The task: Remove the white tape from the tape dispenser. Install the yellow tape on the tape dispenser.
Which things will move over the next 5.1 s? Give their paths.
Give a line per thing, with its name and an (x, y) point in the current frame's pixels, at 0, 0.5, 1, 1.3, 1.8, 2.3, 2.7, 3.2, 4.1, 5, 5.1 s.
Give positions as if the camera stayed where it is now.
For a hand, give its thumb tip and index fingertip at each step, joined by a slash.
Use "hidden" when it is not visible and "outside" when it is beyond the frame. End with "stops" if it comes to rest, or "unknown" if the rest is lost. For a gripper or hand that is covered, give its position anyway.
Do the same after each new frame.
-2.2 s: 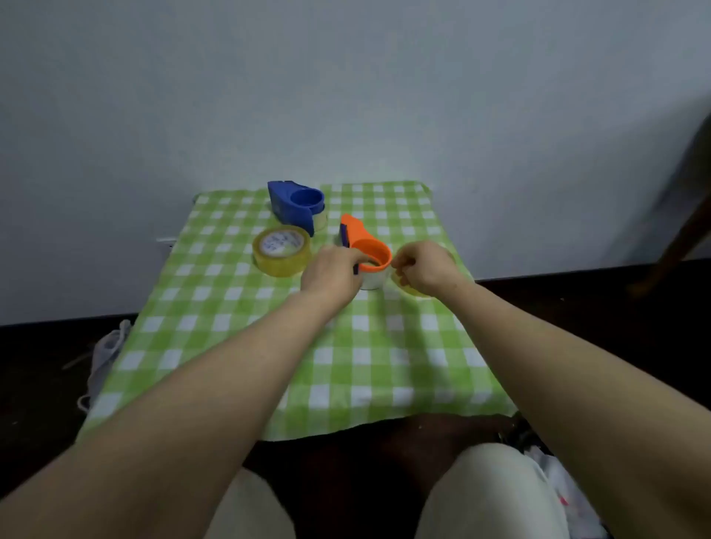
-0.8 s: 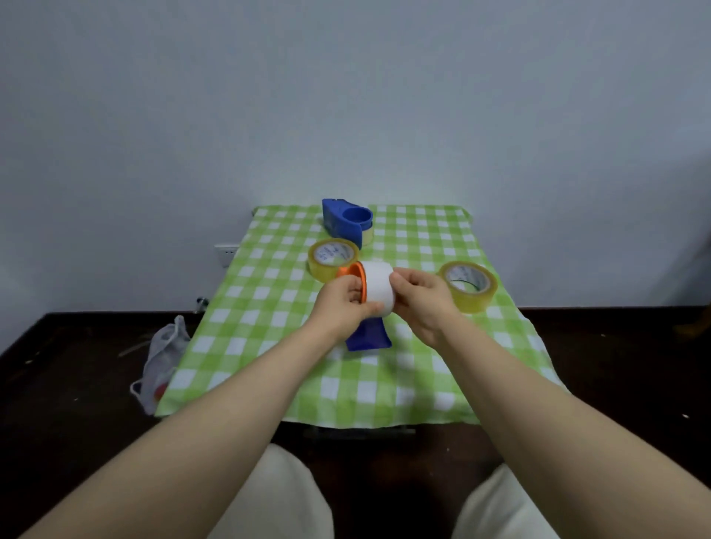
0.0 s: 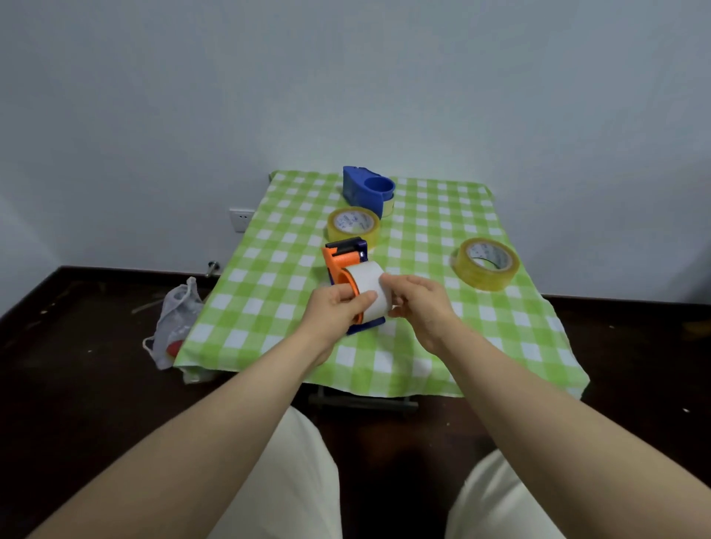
orange and navy tape dispenser: (349, 273) (353, 264) (330, 251) (318, 246) (351, 254) (389, 228) (381, 237) (367, 240) (350, 231) (344, 256) (341, 258)
white tape roll: (369, 291) (379, 296) (381, 267) (396, 263) (397, 269) stops
yellow tape roll: (485, 263) (485, 263) (485, 263) (485, 263) (485, 263) (487, 257) (459, 218) (422, 256) (392, 255) (353, 294) (351, 295)
left hand: (374, 295)/(379, 293) (379, 297)/(382, 294) (350, 274)/(346, 263) (334, 268)/(332, 257) (350, 231)/(353, 233) (382, 206)/(382, 209) (375, 224)/(377, 221) (382, 249)/(390, 236) (370, 266)/(377, 245) (364, 325)/(361, 293) (362, 332)/(359, 298)
right hand: (379, 279)/(380, 286) (377, 284)/(373, 284) (391, 264)/(388, 260) (401, 272)/(397, 265) (443, 271)/(434, 249) (487, 276)/(479, 276) (461, 230)/(458, 219) (436, 253)/(431, 241) (404, 260)/(398, 241) (361, 255)/(345, 275) (353, 268)/(345, 281)

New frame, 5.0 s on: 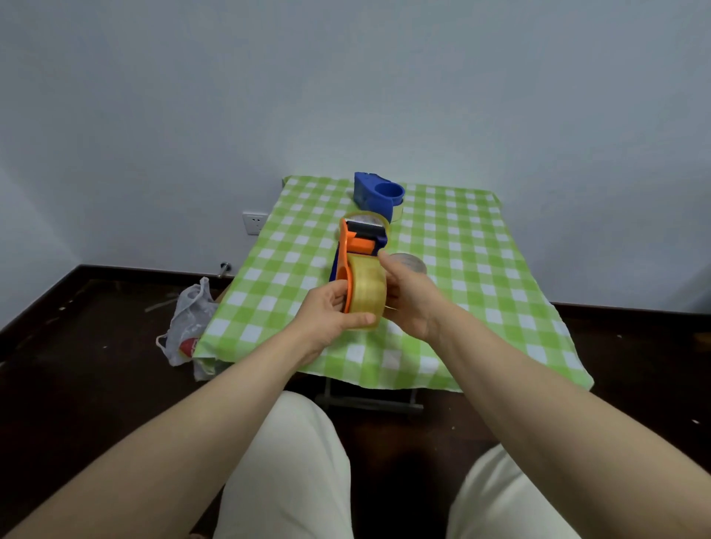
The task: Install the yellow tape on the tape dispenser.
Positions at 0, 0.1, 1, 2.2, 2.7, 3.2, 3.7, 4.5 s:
yellow tape roll: (367, 289) (365, 290) (360, 296) (356, 293) (359, 297) (352, 298) stops
left hand: (375, 321)/(372, 291) (373, 328)/(371, 295) (359, 307)/(369, 295) (352, 285)/(365, 285) (344, 282)/(360, 285) (341, 274)/(361, 281) (357, 285)/(362, 290) (353, 287)/(368, 288)
right hand: (373, 255)/(357, 274) (365, 267)/(356, 280) (364, 273)/(348, 279) (361, 288)/(348, 281) (366, 270)/(354, 277) (356, 304)/(348, 291) (354, 300)/(353, 291) (355, 296)/(353, 293)

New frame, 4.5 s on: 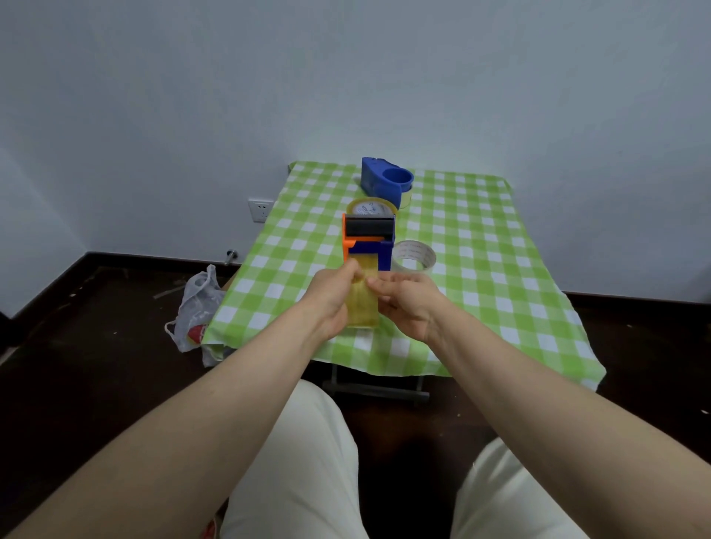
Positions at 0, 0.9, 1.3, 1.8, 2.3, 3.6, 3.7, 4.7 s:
left hand: (362, 275)/(377, 275) (354, 274)/(367, 279) (361, 284)/(370, 282) (368, 292)/(371, 282) (357, 266)/(372, 275) (356, 278)/(365, 281) (355, 277)/(363, 281) (365, 286)/(373, 277)
right hand: (364, 284)/(362, 280) (364, 291)/(361, 289) (371, 282)/(373, 285) (366, 292)/(367, 288) (366, 306)/(360, 291) (366, 285)/(367, 291) (364, 295)/(364, 294) (368, 292)/(365, 281)

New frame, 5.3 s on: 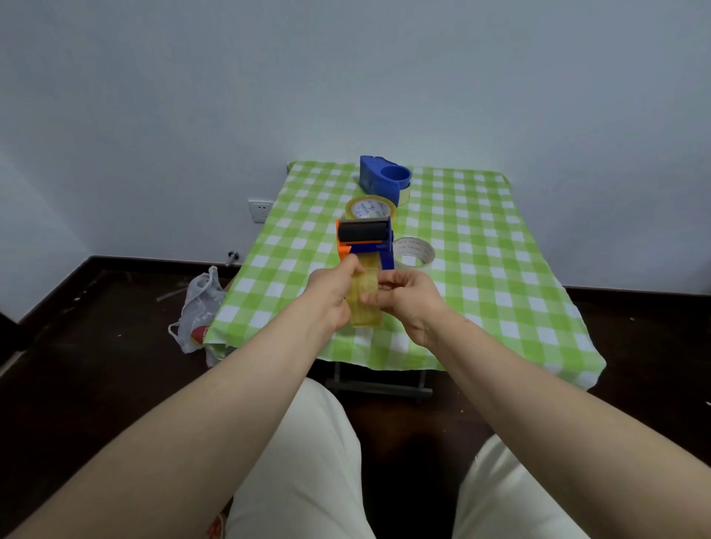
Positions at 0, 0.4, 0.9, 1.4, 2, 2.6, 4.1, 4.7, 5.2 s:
orange and navy tape dispenser: (364, 244) (362, 245) (372, 244) (384, 253) (388, 247) (381, 244) (380, 238) (371, 246) (377, 245)
yellow tape roll: (364, 290) (366, 291) (371, 293) (384, 298) (383, 294) (380, 293) (371, 285) (360, 286) (369, 287)
left hand: (367, 272)/(368, 270) (373, 271)/(375, 271) (377, 280)/(377, 274) (386, 294)/(393, 283) (397, 284)/(386, 276) (394, 273)/(377, 268) (387, 235)/(368, 275) (378, 251)/(376, 271) (386, 264)/(374, 274)
right hand: (360, 302)/(362, 283) (360, 302)/(363, 280) (366, 302)/(370, 283) (398, 280)/(399, 272) (404, 267)/(399, 272) (388, 260)/(388, 238) (393, 225)/(395, 234) (374, 225)/(383, 230) (387, 233)/(401, 243)

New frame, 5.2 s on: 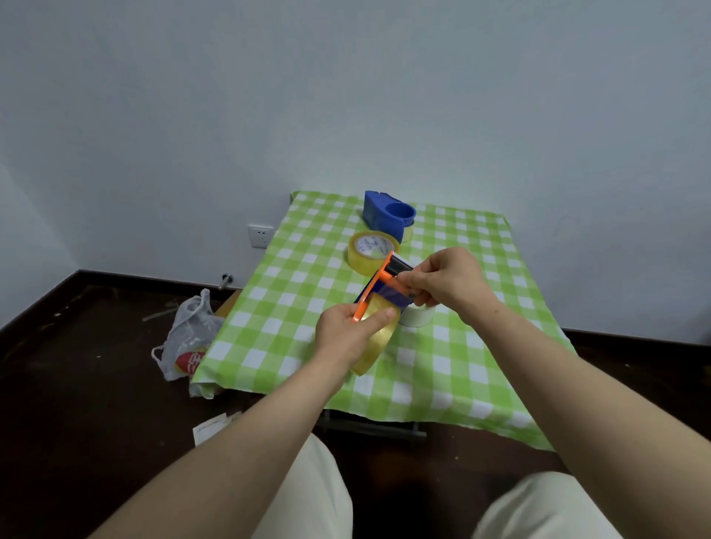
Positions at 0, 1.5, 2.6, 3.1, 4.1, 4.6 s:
orange and navy tape dispenser: (384, 290) (396, 279) (405, 285) (409, 288) (405, 281) (407, 275)
yellow tape roll: (374, 333) (385, 324) (382, 323) (379, 324) (372, 321) (375, 315)
left hand: (394, 311)/(379, 319) (410, 314)/(397, 312) (403, 291)/(392, 312) (397, 281)/(380, 319) (380, 283)/(374, 310) (387, 275)/(380, 302)
right hand: (396, 279)/(410, 291) (407, 247)/(416, 254) (419, 235)/(427, 242) (427, 229)/(437, 240) (423, 277)/(419, 273) (417, 230)/(415, 244)

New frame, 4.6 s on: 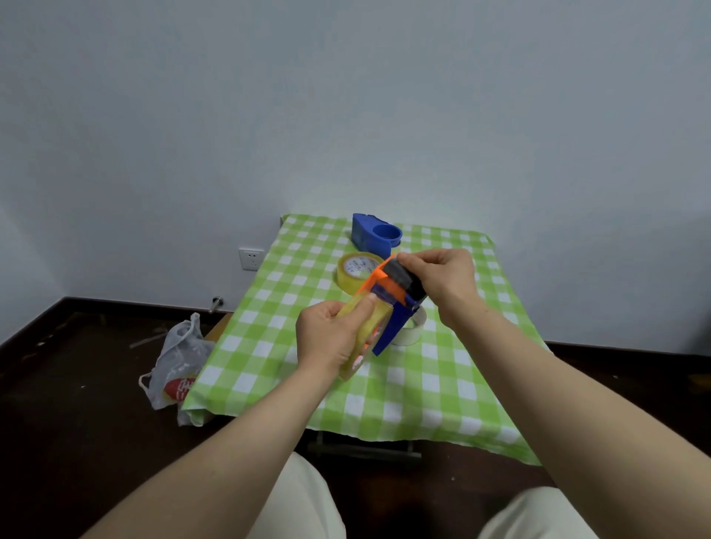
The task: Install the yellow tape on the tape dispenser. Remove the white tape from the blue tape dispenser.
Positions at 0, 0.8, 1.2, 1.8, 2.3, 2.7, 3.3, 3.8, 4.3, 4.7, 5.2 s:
orange and navy tape dispenser: (392, 296) (395, 296) (391, 293) (396, 295) (379, 269) (399, 249) (460, 237) (454, 262) (452, 266) stops
yellow tape roll: (362, 336) (365, 335) (360, 334) (366, 338) (363, 311) (401, 294) (464, 273) (461, 285) (458, 292) stops
blue tape dispenser with pale tape: (375, 235) (375, 235) (375, 235) (375, 235) (375, 235) (375, 235) (375, 235) (375, 235) (375, 235) (374, 227) (380, 219)
left hand: (373, 296)/(367, 322) (379, 294)/(370, 323) (372, 292)/(365, 321) (380, 295)/(374, 326) (363, 281)/(379, 297) (411, 270)/(419, 274) (392, 261)/(391, 264) (357, 262)/(354, 263) (379, 240)/(374, 230) (394, 243)/(394, 236) (397, 229)/(396, 228)
right hand: (400, 253)/(399, 265) (405, 253)/(402, 268) (409, 265)/(406, 281) (412, 265)/(407, 270) (423, 287)/(419, 291) (403, 305)/(396, 292) (456, 288)/(465, 285) (456, 295)/(457, 286) (436, 252)/(434, 246) (432, 237)/(423, 224) (435, 237)/(423, 228)

